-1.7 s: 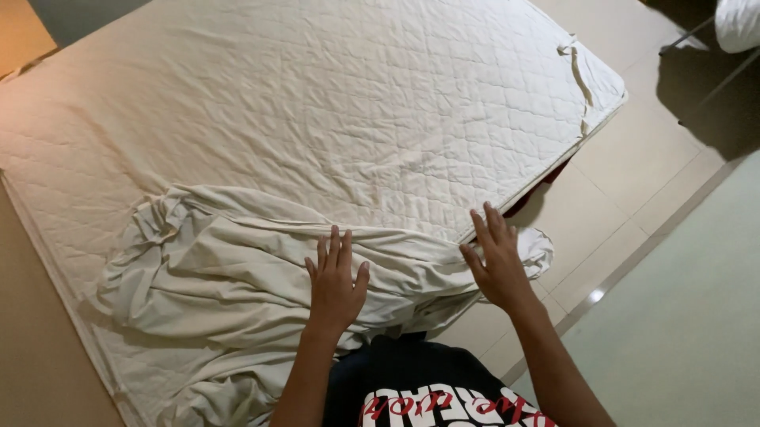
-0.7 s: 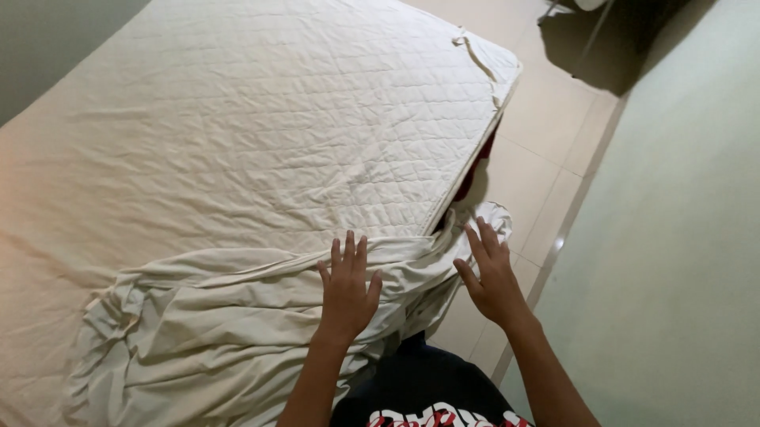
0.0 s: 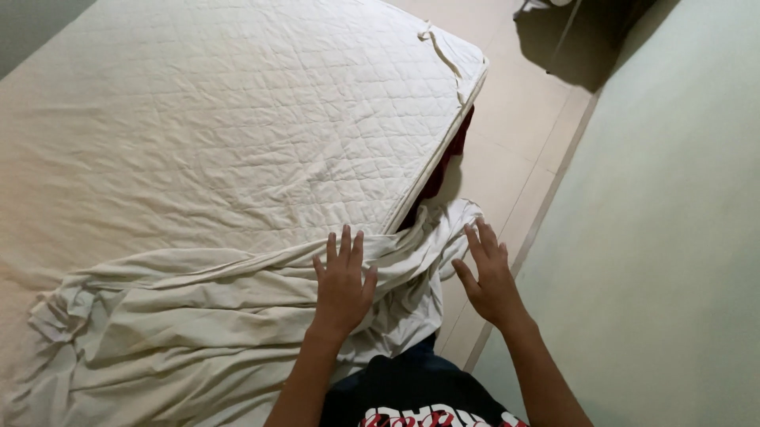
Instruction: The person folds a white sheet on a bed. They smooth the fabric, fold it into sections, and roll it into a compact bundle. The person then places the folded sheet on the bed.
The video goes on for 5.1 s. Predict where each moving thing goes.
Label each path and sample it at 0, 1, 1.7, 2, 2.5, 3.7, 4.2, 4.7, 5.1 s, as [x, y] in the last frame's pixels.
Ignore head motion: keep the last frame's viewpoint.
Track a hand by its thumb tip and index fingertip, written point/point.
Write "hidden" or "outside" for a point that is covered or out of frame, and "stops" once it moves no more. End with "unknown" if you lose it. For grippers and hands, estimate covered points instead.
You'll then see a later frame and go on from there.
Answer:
white bed sheet: [232, 330] [232, 330] [232, 330] [285, 259] [267, 275] [289, 284] [287, 273] [243, 232] [263, 289]
left hand: [375, 269]/[358, 233] [380, 236]/[361, 206] [399, 198]/[381, 178] [399, 204]/[382, 172] [362, 174]/[361, 139] [401, 165]/[394, 118] [338, 148]/[316, 101] [284, 87]/[259, 27] [328, 78]/[280, 53]
right hand: [454, 262]/[469, 225] [428, 233]/[428, 196] [402, 201]/[402, 173] [405, 190]/[400, 184] [407, 184]/[404, 156] [410, 194]/[397, 163] [427, 109]/[411, 69] [388, 63]/[371, 19] [365, 42]/[355, 7]

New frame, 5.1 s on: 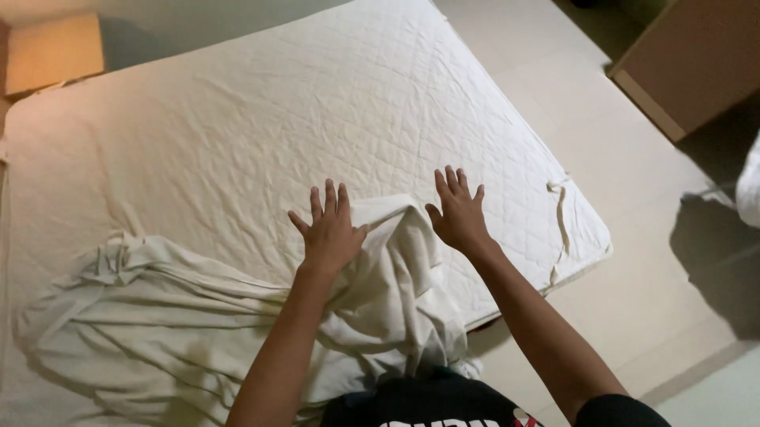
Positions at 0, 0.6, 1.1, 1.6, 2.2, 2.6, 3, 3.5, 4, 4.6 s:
left hand: [368, 228]/[339, 186] [393, 229]/[363, 201] [405, 280]/[371, 253] [440, 294]/[404, 266] [572, 251]/[540, 219] [642, 224]/[612, 192] [674, 200]/[647, 166] [668, 146]/[642, 116] [645, 115]/[616, 91] [637, 143]/[603, 140]
right hand: [429, 207]/[437, 171] [433, 200]/[428, 168] [455, 224]/[441, 191] [485, 253]/[473, 215] [607, 226]/[601, 191] [677, 203]/[673, 166] [710, 184]/[710, 148] [708, 135]/[709, 103] [676, 96]/[669, 69] [659, 100]/[633, 80]

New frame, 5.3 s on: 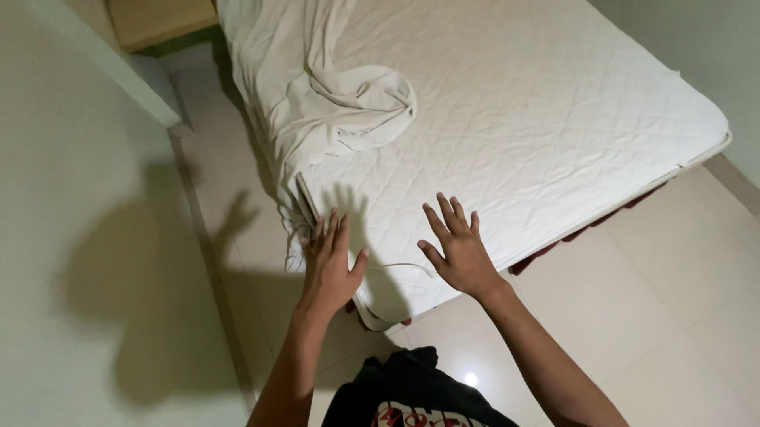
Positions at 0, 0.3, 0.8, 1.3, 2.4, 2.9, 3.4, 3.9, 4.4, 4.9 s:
left hand: [365, 250]/[342, 216] [381, 279]/[360, 243] [448, 303]/[432, 263] [516, 290]/[498, 254] [601, 234]/[574, 211] [594, 226]/[564, 214] [519, 233]/[498, 219] [514, 237]/[492, 225] [512, 232]/[491, 219] [513, 228]/[489, 214]
right hand: [420, 244]/[427, 205] [443, 270]/[452, 231] [530, 304]/[544, 264] [606, 283]/[618, 244] [674, 203]/[664, 166] [621, 198]/[601, 174] [536, 216]/[526, 193] [527, 222]/[518, 200] [526, 217]/[519, 195] [525, 212]/[516, 191]

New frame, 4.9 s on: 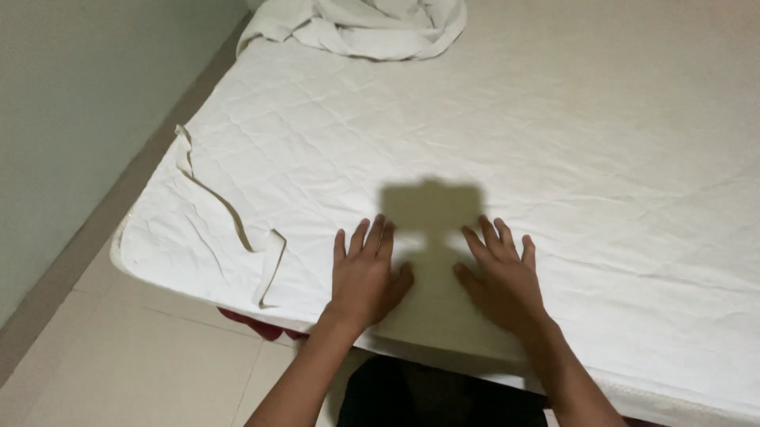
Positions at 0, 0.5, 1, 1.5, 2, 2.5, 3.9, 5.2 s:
white bed sheet: [356, 26] [356, 26] [356, 26] [370, 59] [361, 64] [361, 72] [366, 104] [370, 109]
left hand: [408, 271]/[387, 224] [416, 183]/[391, 147] [409, 144]/[390, 112] [408, 140]/[397, 108] [393, 132]/[396, 99] [379, 166]/[390, 125] [432, 257]/[438, 212] [418, 254]/[415, 218]
right hand: [457, 270]/[466, 229] [444, 184]/[453, 145] [434, 143]/[447, 108] [409, 114]/[422, 75] [438, 153]/[430, 121] [448, 171]/[429, 126] [517, 241]/[505, 182] [424, 240]/[427, 177]

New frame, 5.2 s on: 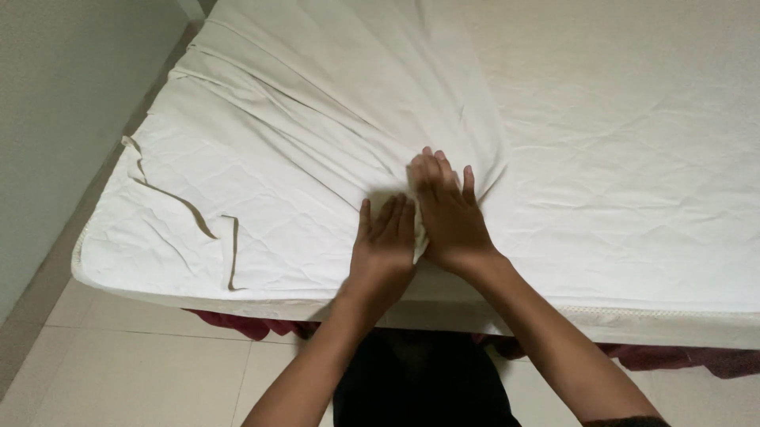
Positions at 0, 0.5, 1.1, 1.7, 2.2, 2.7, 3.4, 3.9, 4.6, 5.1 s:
white bed sheet: [350, 101] [340, 111] [337, 102] [344, 107] [348, 104] [335, 112] [349, 109] [335, 106] [343, 122] [329, 118]
left hand: [417, 239]/[409, 202] [358, 223]/[371, 176] [448, 223]/[454, 189] [424, 221]/[418, 170] [371, 197]/[369, 161] [313, 173]/[322, 129] [450, 218]/[451, 188] [424, 246]/[418, 183] [296, 199]/[292, 147] [323, 207]/[328, 175]
right hand: [421, 224]/[416, 161] [453, 237]/[435, 190] [541, 251]/[512, 179] [402, 265]/[425, 178] [425, 224]/[446, 149] [427, 202]/[413, 156] [551, 243]/[554, 183] [471, 252]/[496, 171] [373, 203]/[364, 164] [424, 223]/[408, 184]

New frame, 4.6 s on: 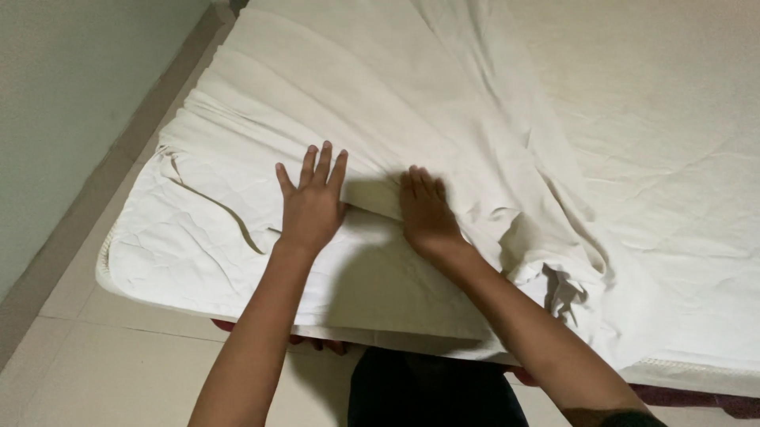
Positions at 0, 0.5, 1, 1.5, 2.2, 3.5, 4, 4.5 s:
white bed sheet: [392, 130] [381, 126] [372, 136] [396, 131] [406, 149] [400, 146] [411, 145] [382, 162]
left hand: [341, 205]/[342, 153] [370, 215]/[377, 182] [469, 241]/[464, 209] [378, 234]/[392, 182] [360, 193]/[371, 157] [466, 263]/[475, 205] [372, 225]/[384, 174] [359, 251]/[373, 211]
right hand: [414, 212]/[406, 173] [467, 234]/[454, 195] [536, 252]/[536, 200] [494, 272]/[510, 190] [409, 197]/[407, 162] [529, 260]/[519, 212] [417, 268]/[428, 197] [420, 248]/[406, 211]

